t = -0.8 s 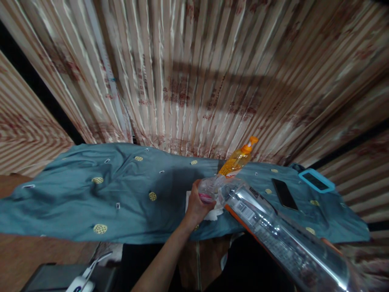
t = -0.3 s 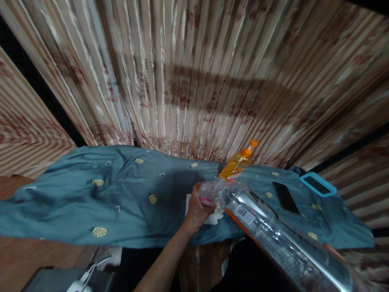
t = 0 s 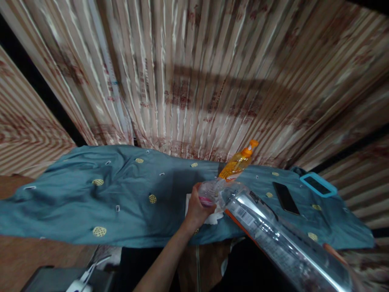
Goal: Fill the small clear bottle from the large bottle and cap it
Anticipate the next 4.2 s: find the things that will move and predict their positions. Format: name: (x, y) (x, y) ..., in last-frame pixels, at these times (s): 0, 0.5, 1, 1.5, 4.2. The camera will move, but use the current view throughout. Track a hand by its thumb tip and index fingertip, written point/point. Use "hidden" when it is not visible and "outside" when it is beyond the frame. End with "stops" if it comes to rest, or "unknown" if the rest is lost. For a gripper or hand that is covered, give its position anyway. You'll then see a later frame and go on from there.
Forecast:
right hand: (312, 272)/(308, 248) (319, 258)/(310, 238) (320, 240)/(319, 215) (318, 247)/(317, 223) unknown

